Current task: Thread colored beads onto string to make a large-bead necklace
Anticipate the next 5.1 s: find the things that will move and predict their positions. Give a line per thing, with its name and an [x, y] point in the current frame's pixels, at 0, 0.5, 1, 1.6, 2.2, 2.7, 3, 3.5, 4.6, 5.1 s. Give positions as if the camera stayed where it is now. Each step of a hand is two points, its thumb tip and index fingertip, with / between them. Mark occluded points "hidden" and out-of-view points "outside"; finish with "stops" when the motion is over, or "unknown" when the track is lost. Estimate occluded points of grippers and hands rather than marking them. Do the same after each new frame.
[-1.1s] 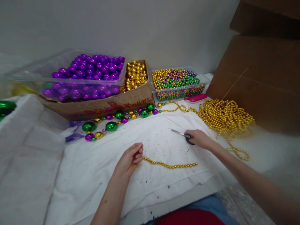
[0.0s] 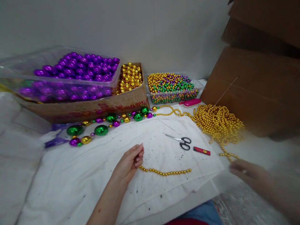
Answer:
short gold bead strand: [165, 174] [165, 174] [162, 174] [177, 177] [159, 178] [160, 179] [159, 179] [178, 178] [159, 176] [159, 177]
thin white thread: hidden hidden [149, 151] [146, 158] [149, 154] [153, 158] [150, 152] [148, 158] [149, 152] [149, 155]
left hand: [145, 147]/[141, 151] [147, 153]/[144, 155] [149, 151]/[148, 153] [143, 153]/[144, 155] [146, 155]/[147, 159] [153, 158]/[155, 162] [144, 157]/[148, 157] [147, 159]/[151, 161] [150, 155]/[149, 158] [149, 157]/[149, 158]
right hand: [221, 166]/[223, 169] [175, 134]/[172, 137] [165, 141]/[167, 145] [146, 159]/[150, 166] [151, 157]/[150, 155] [153, 157]/[154, 160] [158, 150]/[159, 155] [154, 174]/[147, 174] [151, 151]/[150, 155] [152, 154]/[149, 156]

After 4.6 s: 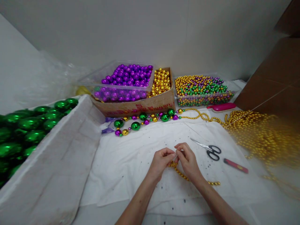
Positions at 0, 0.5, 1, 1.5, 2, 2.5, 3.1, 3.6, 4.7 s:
short gold bead strand: [185, 177] [185, 177] [206, 181] [185, 177] [185, 178] [182, 175] [193, 180] [196, 180] [197, 180]
thin white thread: [176, 151] [176, 154] [174, 154] [176, 159] [177, 160] [179, 159] [185, 157] [188, 154] [189, 159]
left hand: [177, 154]/[175, 156] [176, 156]/[176, 157] [173, 158]/[175, 159] [175, 160]/[174, 162] [178, 164]/[178, 165] [179, 159]/[179, 161] [182, 159]/[181, 162] [183, 163]/[183, 169] [185, 165]/[181, 169]
right hand: [178, 150]/[177, 154] [179, 153]/[176, 154] [177, 160]/[172, 162] [178, 159]/[178, 163] [180, 159]/[178, 162] [183, 162]/[178, 159] [188, 156]/[186, 157] [194, 145]/[192, 145] [196, 152]/[196, 154]

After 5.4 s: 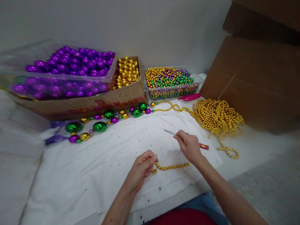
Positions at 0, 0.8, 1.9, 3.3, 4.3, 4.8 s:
black-handled scissors: [172, 133] [172, 133] [172, 133] [172, 133] [182, 137] [227, 156]
short gold bead strand: [169, 167] [147, 159] [159, 157] [157, 158] stops
thin white thread: [165, 148] hidden hidden [155, 168] [161, 165] [170, 165]
left hand: [156, 156]/[154, 162] [167, 154]/[168, 148] [143, 159]/[143, 166] [152, 166]/[152, 170] [160, 163]/[158, 170] [168, 164]/[168, 167]
right hand: [178, 134]/[178, 136] [195, 164]/[196, 169] unknown

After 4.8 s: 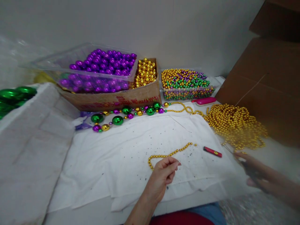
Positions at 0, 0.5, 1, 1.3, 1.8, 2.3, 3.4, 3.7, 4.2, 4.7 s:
black-handled scissors: [246, 166] [245, 182] [207, 188] [206, 187] [207, 187] [208, 189] [239, 158] [226, 147] [226, 148] [215, 136]
thin white thread: [181, 164] [184, 162] [186, 165] [187, 168] [190, 173] [191, 174] hidden hidden hidden hidden
left hand: [179, 163]/[179, 166] [182, 161]/[184, 166] [186, 165]/[187, 169] [187, 169]/[189, 173] [191, 173]/[193, 176] [192, 174]/[192, 180] [186, 173]/[185, 179] [182, 169]/[180, 175] [179, 165]/[178, 171] [177, 166]/[175, 171]
right hand: [242, 176]/[233, 156] [242, 201]/[236, 181] [210, 202]/[202, 186] [208, 201]/[200, 185] [211, 201]/[203, 184] [212, 204]/[204, 189] [238, 164]/[236, 158] [229, 152]/[226, 149] [230, 154]/[227, 153] [217, 142]/[215, 139]

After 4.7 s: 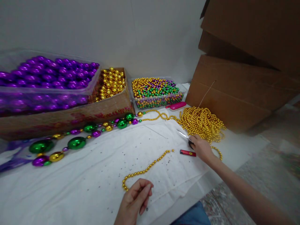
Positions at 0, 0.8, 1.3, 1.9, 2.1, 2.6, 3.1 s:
left hand: [152, 184]/[152, 190] [145, 184]/[145, 186] [147, 179]/[146, 179] [145, 178]/[144, 179] [136, 178]/[136, 179] [147, 178]/[149, 180] [145, 174]/[147, 176]
right hand: [192, 144]/[190, 142] [173, 163]/[168, 163] [213, 152]/[216, 156] [210, 157]/[210, 145] [177, 218]/[170, 202] [233, 126]/[234, 127] [188, 146]/[186, 145]

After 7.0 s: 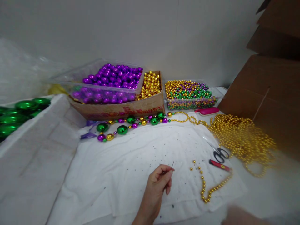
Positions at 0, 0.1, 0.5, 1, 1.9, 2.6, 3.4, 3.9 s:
long thin needle: [172, 167] [171, 173] [171, 191] [169, 184] [172, 183] [173, 185] [174, 184] [176, 184]
left hand: [173, 172]/[173, 173] [172, 173]/[173, 174] [174, 175]/[173, 176] [168, 168]/[167, 168] [176, 175]/[177, 177] [178, 175]/[178, 177] [178, 177]/[179, 180] [179, 179]/[181, 180]

